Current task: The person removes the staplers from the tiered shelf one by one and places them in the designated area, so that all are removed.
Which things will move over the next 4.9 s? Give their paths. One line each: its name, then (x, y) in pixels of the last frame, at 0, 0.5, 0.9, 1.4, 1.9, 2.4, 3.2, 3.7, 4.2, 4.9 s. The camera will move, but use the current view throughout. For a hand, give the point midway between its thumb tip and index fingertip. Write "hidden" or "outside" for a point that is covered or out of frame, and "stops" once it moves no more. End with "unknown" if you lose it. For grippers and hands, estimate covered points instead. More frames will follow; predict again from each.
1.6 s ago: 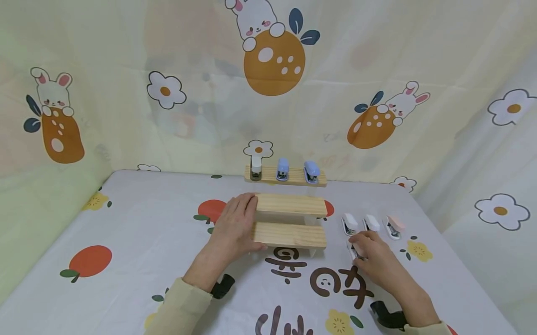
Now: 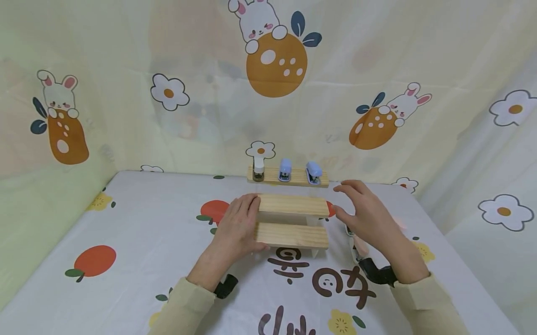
blue mini stapler: (314, 171) (314, 171) (314, 171) (311, 173) (311, 175) (313, 176) (326, 179) (338, 185) (347, 193) (361, 210)
right hand: (341, 199) (326, 181) (318, 174) (312, 172) (312, 173) (314, 174) (327, 176) (337, 181) (346, 189) (358, 205)

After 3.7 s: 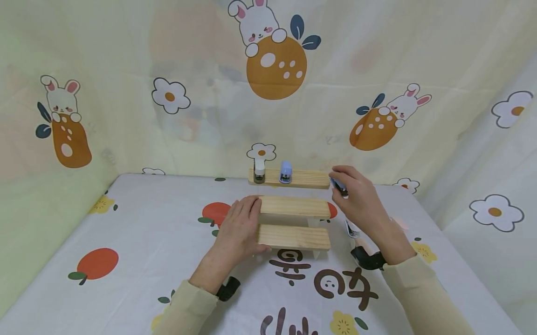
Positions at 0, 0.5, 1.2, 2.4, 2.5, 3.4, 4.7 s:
blue mini stapler: (339, 186) (348, 194) (363, 211) (386, 235) (387, 237) (382, 247) (382, 248)
right hand: (338, 182) (347, 190) (359, 206) (382, 229) (382, 231) (379, 244) (382, 230)

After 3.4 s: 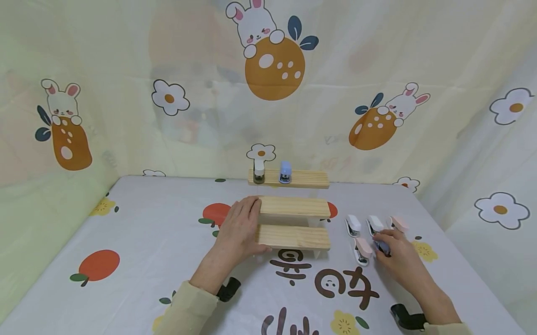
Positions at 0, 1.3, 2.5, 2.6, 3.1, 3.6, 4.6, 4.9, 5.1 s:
right hand: (379, 244) (381, 229) (340, 188) (336, 186) (319, 181) (302, 175) (290, 173) stops

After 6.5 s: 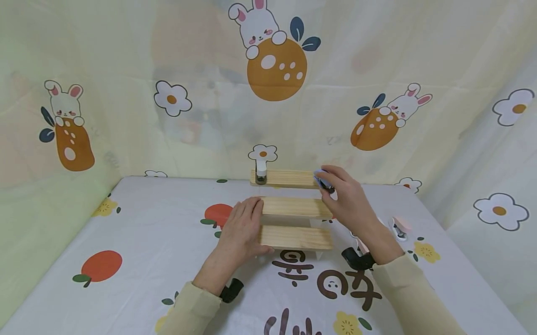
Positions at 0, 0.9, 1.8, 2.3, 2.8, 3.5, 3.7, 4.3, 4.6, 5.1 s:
blue mini stapler: (324, 182) (348, 196) (371, 211) (384, 219) (395, 227) (407, 241) (408, 242) (409, 252) stops
right hand: (326, 183) (349, 196) (370, 210) (383, 219) (393, 226) (404, 238) (404, 241) (406, 249) stops

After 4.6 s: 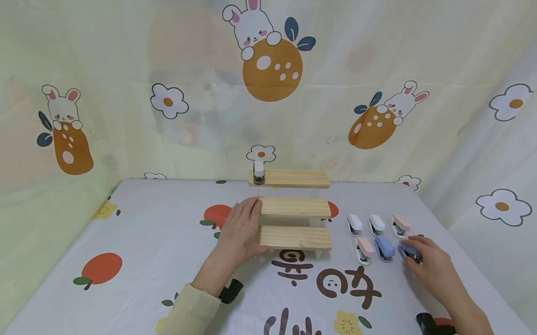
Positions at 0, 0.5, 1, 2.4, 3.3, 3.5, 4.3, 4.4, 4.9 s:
right hand: (407, 249) (407, 249) (407, 246) (353, 198) (310, 183) (303, 182) (277, 175) (273, 175) (263, 173)

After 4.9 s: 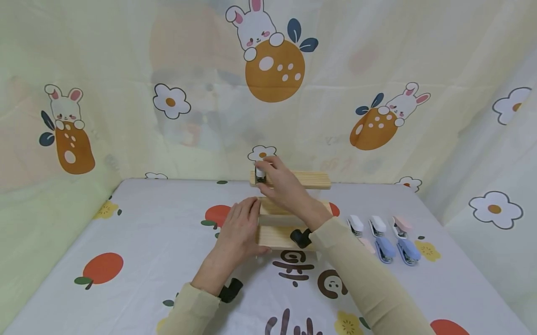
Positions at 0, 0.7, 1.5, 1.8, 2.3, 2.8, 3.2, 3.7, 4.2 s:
white and olive mini stapler: (260, 174) (264, 176) (284, 179) (296, 184) (316, 195) (339, 214) (354, 234) (365, 254) (370, 272)
right hand: (264, 174) (270, 176) (289, 179) (301, 183) (320, 195) (343, 213) (356, 232) (365, 252) (371, 268)

